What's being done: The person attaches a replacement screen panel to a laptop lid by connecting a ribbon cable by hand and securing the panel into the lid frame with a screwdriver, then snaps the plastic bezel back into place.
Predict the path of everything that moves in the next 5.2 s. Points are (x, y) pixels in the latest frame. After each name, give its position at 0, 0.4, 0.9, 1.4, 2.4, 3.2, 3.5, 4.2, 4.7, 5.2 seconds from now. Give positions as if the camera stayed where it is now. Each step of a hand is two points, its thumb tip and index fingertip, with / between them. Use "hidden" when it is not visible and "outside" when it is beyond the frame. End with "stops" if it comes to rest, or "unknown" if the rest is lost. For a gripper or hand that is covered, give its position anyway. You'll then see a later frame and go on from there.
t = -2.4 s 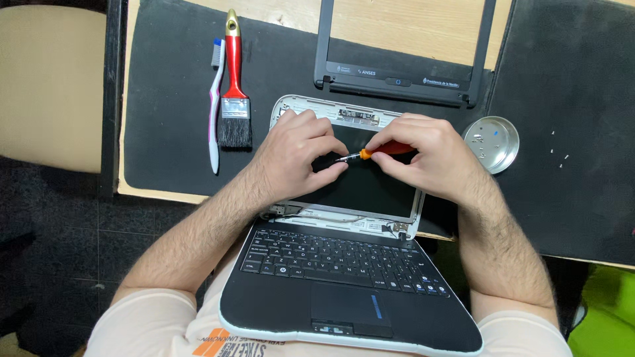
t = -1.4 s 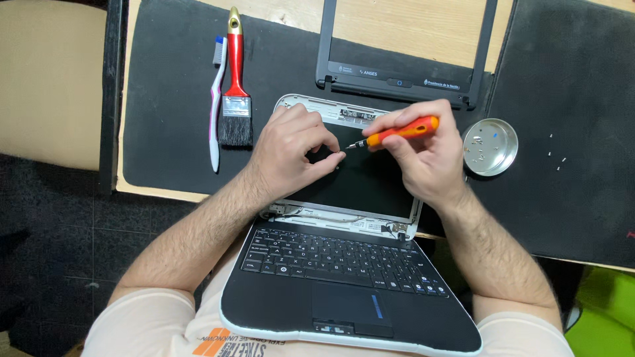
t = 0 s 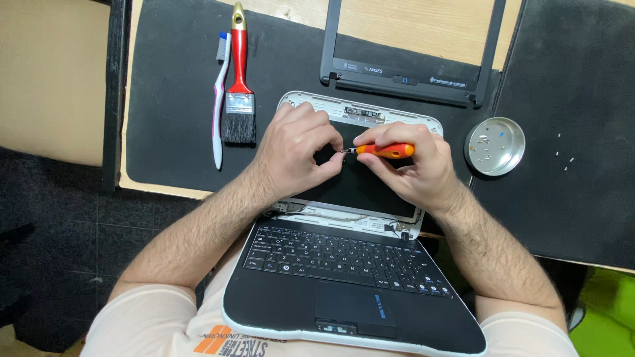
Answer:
orange-red screwdriver: (381, 151) (382, 151) (505, 113) (491, 121) (475, 127) (478, 128) (481, 130) (480, 127) (481, 134) (480, 138)
tiny silver screw: (343, 152) (343, 151) (450, 131) (450, 137) hidden hidden hidden hidden hidden hidden
left hand: (344, 146)/(334, 149) (345, 147)/(335, 146) (388, 189)/(403, 151) (422, 201)/(429, 149) (421, 196)/(421, 149) stops
right hand: (360, 154)/(376, 141) (357, 154)/(375, 142) (479, 113)/(509, 100) (463, 119)/(485, 112) (458, 136)/(469, 117) (458, 128)/(486, 114) (463, 133)/(496, 125) (462, 124)/(488, 99) (468, 127)/(480, 111) (481, 131)/(475, 121)

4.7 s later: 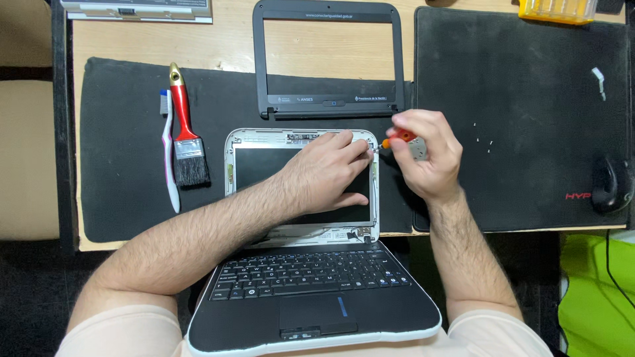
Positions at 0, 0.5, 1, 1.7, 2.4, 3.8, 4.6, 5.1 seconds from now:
orange-red screwdriver: (399, 138) (400, 141) (401, 145) (397, 146) (336, 141) (374, 102) (221, 186) (221, 186)
tiny silver screw: hidden hidden hidden hidden hidden (332, 147) (220, 231) (222, 230)
left hand: (368, 202)/(361, 161) (367, 201)/(362, 161) (366, 201)/(360, 162) (366, 202)/(362, 159) (277, 181)/(282, 176) (221, 228)/(222, 215) (222, 239)/(222, 209) (222, 236)/(222, 208)
right hand: (388, 134)/(393, 119) (399, 135)/(393, 128) (381, 140)/(391, 139) (379, 142)/(388, 138) (315, 163)/(320, 122) (354, 109)/(372, 86) (219, 210)/(207, 181) (219, 208)/(210, 181)

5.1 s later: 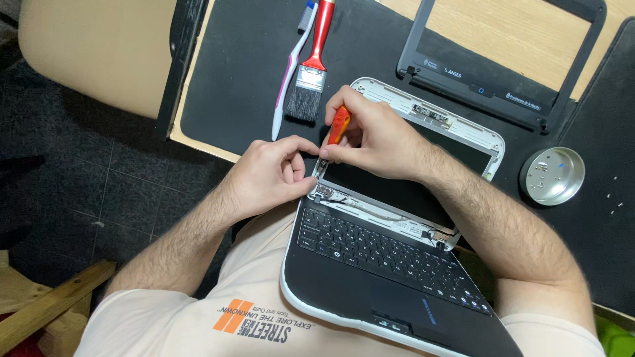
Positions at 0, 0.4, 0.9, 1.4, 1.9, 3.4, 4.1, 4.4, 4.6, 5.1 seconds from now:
left hand: (309, 181)/(319, 153) (308, 178)/(319, 152) (308, 176)/(317, 152) (304, 177)/(319, 153) (305, 183)/(318, 155) (315, 180)/(321, 176) (307, 183)/(319, 154) stops

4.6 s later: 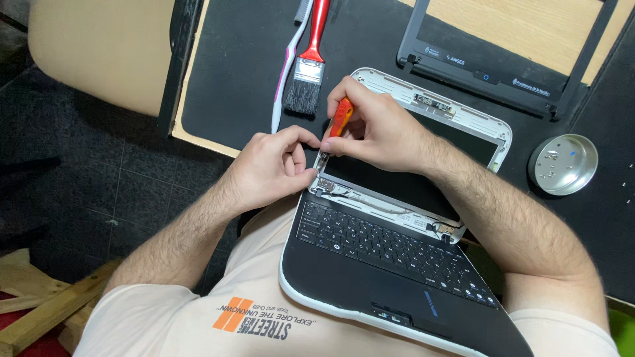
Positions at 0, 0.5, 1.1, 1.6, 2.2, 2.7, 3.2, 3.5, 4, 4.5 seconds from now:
orange-red screwdriver: (338, 124) (337, 126) (336, 125) (336, 125) (336, 125) (337, 125) (328, 144) hidden hidden hidden
left hand: (307, 172)/(318, 145) (308, 174)/(319, 146) (309, 173)/(319, 146) (308, 173)/(319, 146) (309, 173)/(318, 145) (308, 173)/(318, 145) (309, 172)/(315, 145) (309, 176)/(316, 144) (308, 169)/(315, 146) (318, 164)/(314, 169)
right hand: (323, 147)/(327, 115) (322, 149)/(326, 117) (321, 148)/(326, 116) (321, 150)/(325, 118) (322, 147)/(326, 116) (321, 148)/(325, 117) (319, 159)/(321, 131) (311, 178)/(287, 166) (311, 177)/(298, 172) (307, 177)/(294, 171)

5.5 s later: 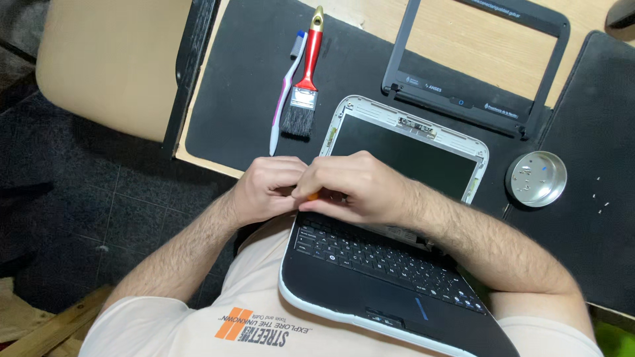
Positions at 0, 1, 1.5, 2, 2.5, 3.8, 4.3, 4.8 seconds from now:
orange-red screwdriver: (313, 196) (383, 144) (358, 151) (406, 125) (407, 126) (372, 71) stops
tiny silver screw: hidden hidden hidden (382, 168) (383, 167) (343, 111) stops
left hand: (320, 196)/(307, 199) outside/(305, 356) (308, 338)/(312, 328) (266, 177)/(274, 190) (364, 334)/(357, 322) (331, 128)/(330, 124) (334, 133)/(334, 125) (337, 136)/(332, 125)
right hand: (297, 202)/(296, 202) (382, 143)/(378, 136) (347, 160)/(351, 145) (394, 132)/(400, 121) (394, 131)/(401, 121) (351, 88)/(369, 65) stops

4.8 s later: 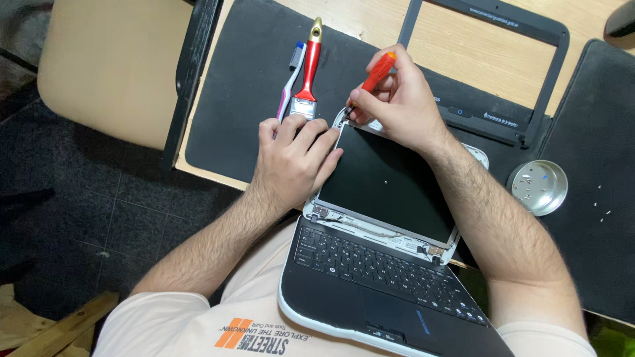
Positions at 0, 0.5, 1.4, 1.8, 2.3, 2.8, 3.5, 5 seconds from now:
left hand: (339, 144)/(334, 133) (340, 145)/(331, 133) (343, 148)/(332, 133) (353, 159)/(336, 127) stops
right hand: (353, 95)/(369, 74) (355, 95)/(370, 73) (356, 95)/(368, 62) (356, 96)/(370, 64) (355, 97)/(370, 66) (356, 95)/(369, 65) (355, 95)/(370, 65) (352, 99)/(363, 55)

